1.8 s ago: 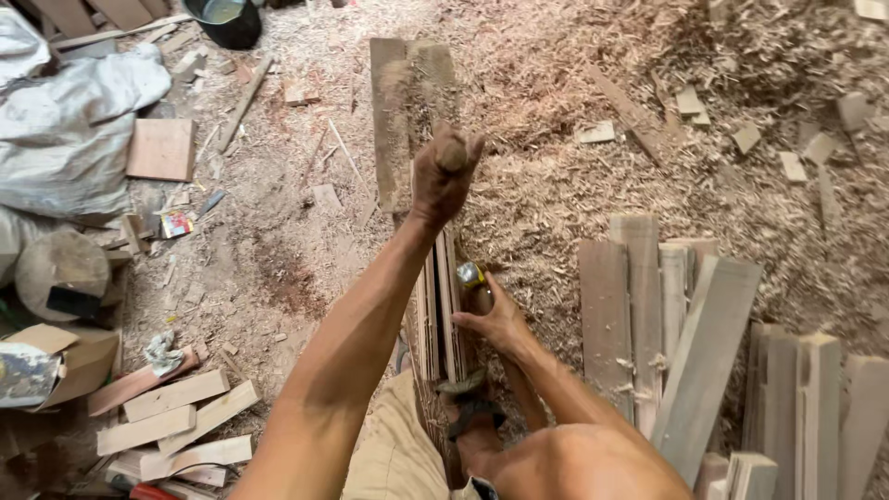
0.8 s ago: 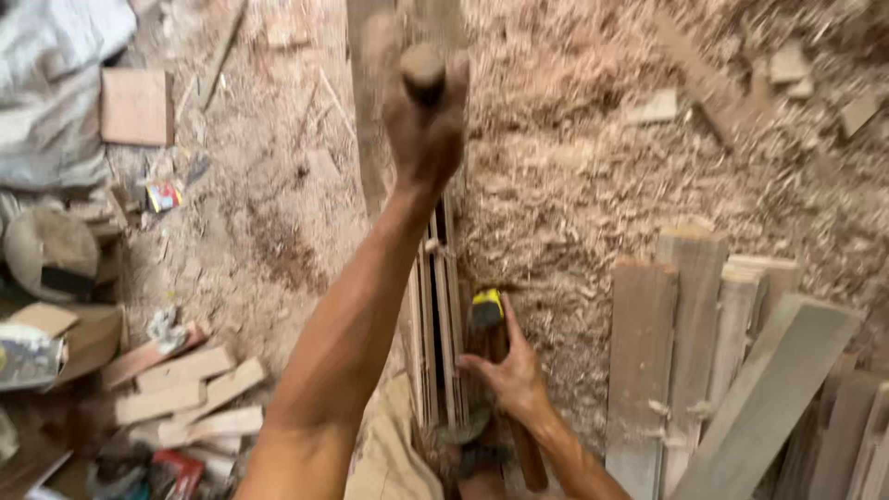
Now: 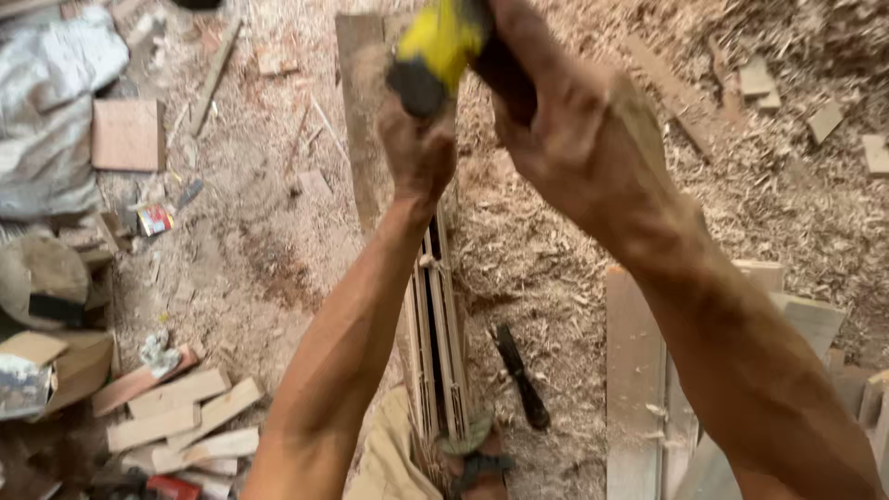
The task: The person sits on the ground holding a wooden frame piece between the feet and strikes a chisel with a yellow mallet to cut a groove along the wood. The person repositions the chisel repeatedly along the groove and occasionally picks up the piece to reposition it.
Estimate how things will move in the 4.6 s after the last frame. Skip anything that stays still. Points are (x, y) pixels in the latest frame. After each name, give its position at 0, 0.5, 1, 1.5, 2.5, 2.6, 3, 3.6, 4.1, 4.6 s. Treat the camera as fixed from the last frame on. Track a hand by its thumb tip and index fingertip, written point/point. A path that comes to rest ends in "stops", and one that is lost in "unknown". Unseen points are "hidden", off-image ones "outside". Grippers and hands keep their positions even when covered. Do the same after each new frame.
yellow-headed hammer with wooden handle: (451, 49) (492, 21) (466, 6) (478, 92) (527, 261) (528, 260) (531, 249) (530, 251) (611, 229) (732, 197)
narrow chisel with black handle: (421, 122) (428, 82) (439, 92) (434, 74) (382, 37) (342, 119) (414, 132) (444, 56) (578, 168) (587, 315)
left hand: (444, 77)/(447, 80) (457, 58)/(450, 92) (462, 71)/(458, 85) (475, 75)/(467, 81) (448, 35)/(443, 74) (405, 75)/(404, 126) (459, 104)/(462, 141) (478, 45)/(470, 94) (571, 148)/(574, 183) (578, 386)/(607, 375)
right hand: (507, 91)/outside (499, 65)/(471, 8) (539, 37)/(496, 7) (531, 135)/(502, 46) (536, 293)/(546, 236) (539, 288)/(546, 234) (543, 276)/(550, 228) (539, 284)/(549, 223) (544, 276)/(556, 227) (682, 216)/(719, 175)

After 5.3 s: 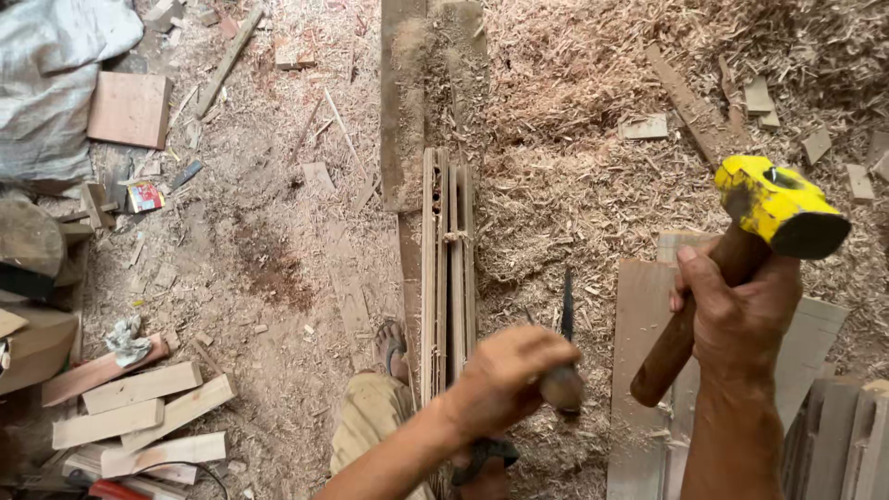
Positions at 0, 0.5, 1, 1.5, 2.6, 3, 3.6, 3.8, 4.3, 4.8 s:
yellow-headed hammer with wooden handle: (761, 229) (715, 221) (673, 220) (489, 151) (537, 124) (549, 166) (490, 147) (498, 144) (542, 164) (510, 176)
wide chisel with brown handle: (560, 386) (411, 157) (440, 163) hidden (480, 151) (452, 140) (456, 135) (458, 134) (461, 130) (465, 159)
left hand: (575, 384)/(573, 364) (460, 151)/(443, 148) (488, 155)/(472, 157) (516, 154)/(506, 128) (522, 151)/(509, 146) (502, 134)/(486, 135) (514, 142)/(509, 133) (529, 130)/(525, 116) (508, 131)/(496, 134) (517, 162)/(511, 149)
right hand: (689, 250)/(728, 220) (634, 267)/(732, 174) (598, 265)/(703, 155) (530, 174)/(508, 106) (567, 152)/(557, 100) (572, 213)/(593, 134) (527, 166)/(516, 91) (537, 157)/(525, 80) (567, 214)/(580, 127) (547, 198)/(551, 130)

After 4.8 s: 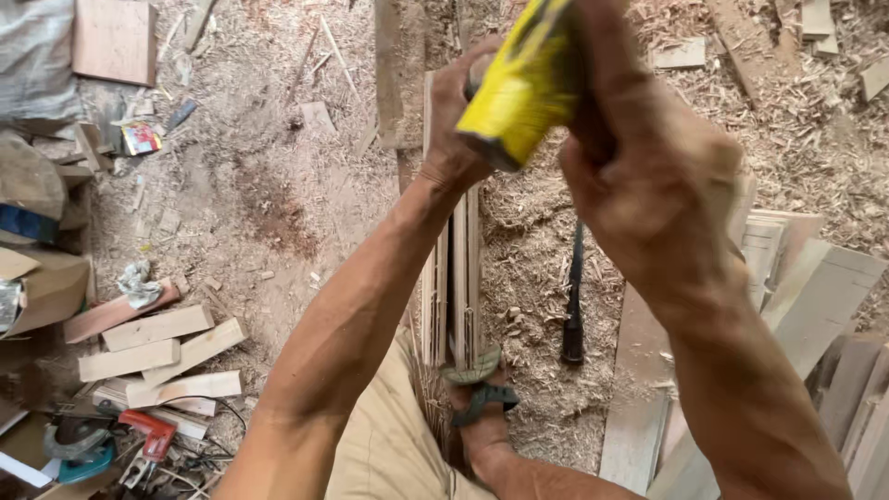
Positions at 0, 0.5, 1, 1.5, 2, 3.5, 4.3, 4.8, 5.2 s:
yellow-headed hammer with wooden handle: (531, 83) (500, 74) (519, 107) (608, 81) (532, 106) (624, 96) (491, 90) (647, 72) (518, 114)
wide chisel with brown handle: (479, 72) (493, 135) (508, 201) (480, 61) hidden (517, 72) (501, 72) (492, 72) (534, 181)
left hand: (536, 82)/(530, 67) (530, 101)/(527, 81) (523, 174)/(524, 158) (522, 70)/(504, 74) (511, 131)/(502, 127) (545, 82)/(522, 76) (508, 126)/(508, 111) (517, 85)/(494, 88) (501, 149)/(507, 122)
right hand: (571, 115)/(585, 13) (556, 126)/(531, 30) (558, 156)/(555, 56) (622, 136)/(739, 64) (561, 161)/(579, 74) (639, 167)/(741, 79) (530, 143)/(522, 61) (652, 140)/(819, 59) (550, 160)/(555, 71)

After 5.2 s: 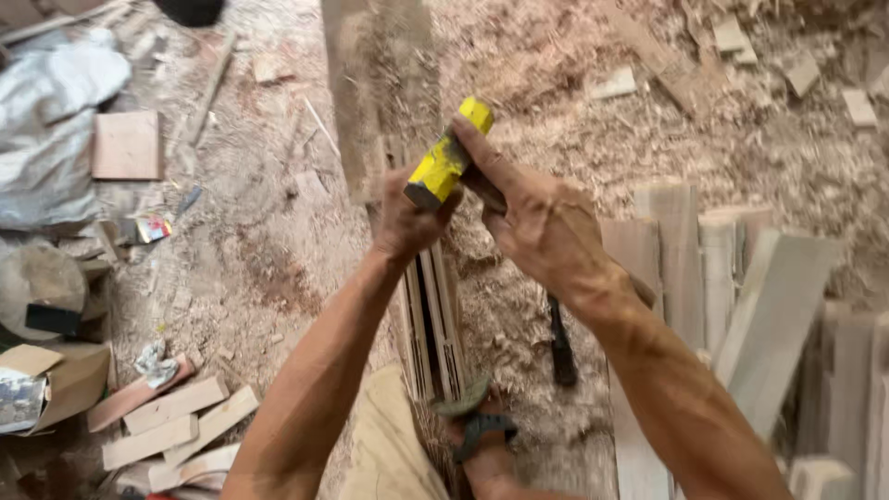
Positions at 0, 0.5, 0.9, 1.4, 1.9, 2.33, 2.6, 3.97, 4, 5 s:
yellow-headed hammer with wooden handle: (451, 157) (717, 153) (711, 159) (811, 186) (781, 190) (430, 192) (496, 146) (574, 197) (572, 198) (444, 260)
narrow chisel with black handle: (560, 337) (560, 337) (556, 298) (416, 254) (394, 173) (417, 171) (428, 170) (408, 159) (411, 161) hidden
wide chisel with brown handle: (466, 211) (533, 320) (525, 383) stops
left hand: (455, 188)/(455, 164) (591, 387)/(581, 350) (565, 369)/(586, 360) (476, 223)/(467, 218) (472, 159)/(453, 176) (475, 176)/(463, 159) (471, 162)/(465, 151) (464, 129)/(447, 151) (463, 131)/(446, 152) (482, 240)/(467, 243)
right hand: (494, 192)/(471, 116) (660, 188)/(755, 124) (646, 195)/(719, 134) (725, 207)/(741, 222) (680, 216)/(720, 185) (490, 205)/(448, 139) (497, 186)/(517, 94) (579, 247)/(631, 131) (573, 246)/(630, 131) (480, 258)/(449, 228)

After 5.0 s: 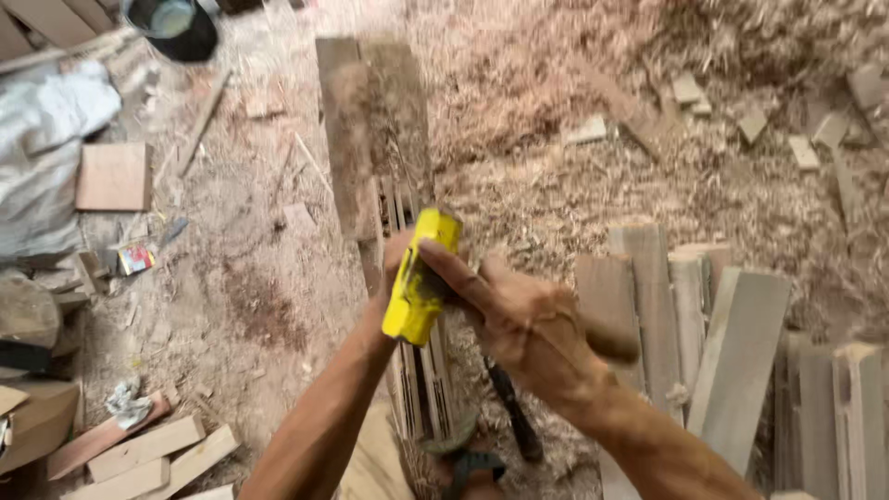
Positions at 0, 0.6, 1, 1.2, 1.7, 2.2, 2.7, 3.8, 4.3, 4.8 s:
yellow-headed hammer with wooden handle: (424, 278) (539, 213) (554, 240) (557, 249) (590, 251) (575, 257) (513, 65) (443, 124) (531, 200) (501, 274)
narrow chisel with black handle: hidden (400, 84) (397, 95) (380, 94) (368, 140) (414, 156) (402, 110) (398, 101) (405, 99) (389, 103)
left hand: (462, 261)/(447, 264) (427, 85)/(419, 86) (420, 91)/(420, 110) (390, 76)/(405, 112) (352, 78)/(383, 99) (436, 143)/(432, 135) (426, 109)/(420, 127) (430, 104)/(427, 117) (428, 103)/(423, 123) (415, 114)/(408, 134)
right hand: (458, 276)/(427, 246) (538, 256)/(586, 171) (536, 274)/(586, 203) (540, 284)/(591, 214) (569, 284)/(635, 216) (550, 301)/(615, 214) (498, 104)/outside (502, 172)/(467, 86) (546, 252)/(545, 166) (519, 307)/(513, 248)

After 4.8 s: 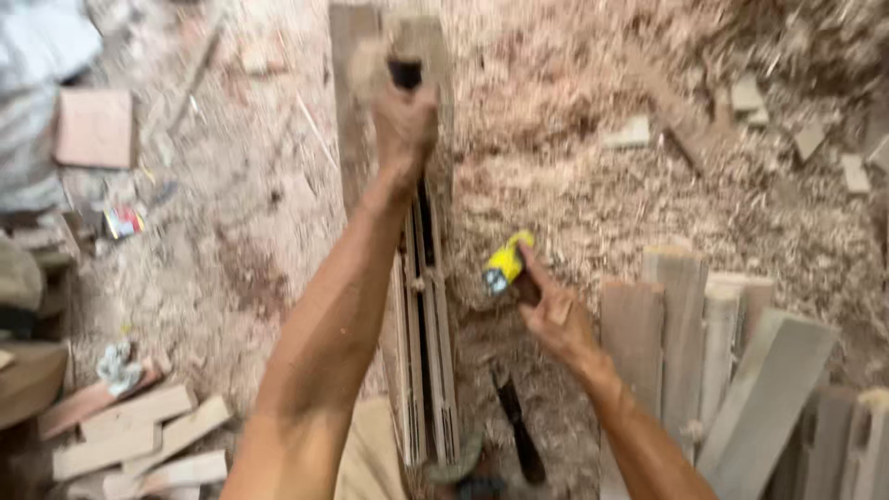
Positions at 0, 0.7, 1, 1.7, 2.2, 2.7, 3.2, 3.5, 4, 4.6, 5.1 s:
yellow-headed hammer with wooden handle: (511, 267) (501, 273) (505, 274) (496, 19) (528, 64) (495, 131) (509, 270) (511, 258) (524, 240) (599, 237) (601, 239)
narrow chisel with black handle: (404, 72) (367, 73) (429, 134) (418, 71) (418, 83) (404, 94) (389, 170) (275, 196) (290, 305) (380, 90) (440, 107)
left hand: (432, 86)/(423, 109) (427, 48)/(423, 89) (464, 110)/(454, 134) (447, 74)/(435, 99) (448, 81)/(434, 112) (439, 86)/(426, 117) (423, 38)/(421, 70) (336, 155)/(330, 196) (351, 255)/(344, 276) (430, 80)/(412, 112) (496, 95)/(462, 116)
right hand: (528, 302)/(527, 242) (509, 302)/(516, 253) (515, 303)/(520, 255) (500, 60)/outside (547, 123)/outside (518, 182)/(509, 80) (516, 292)/(524, 244) (518, 290)/(528, 239) (545, 277)/(544, 211) (572, 279)/(632, 196) (564, 286)/(650, 204)

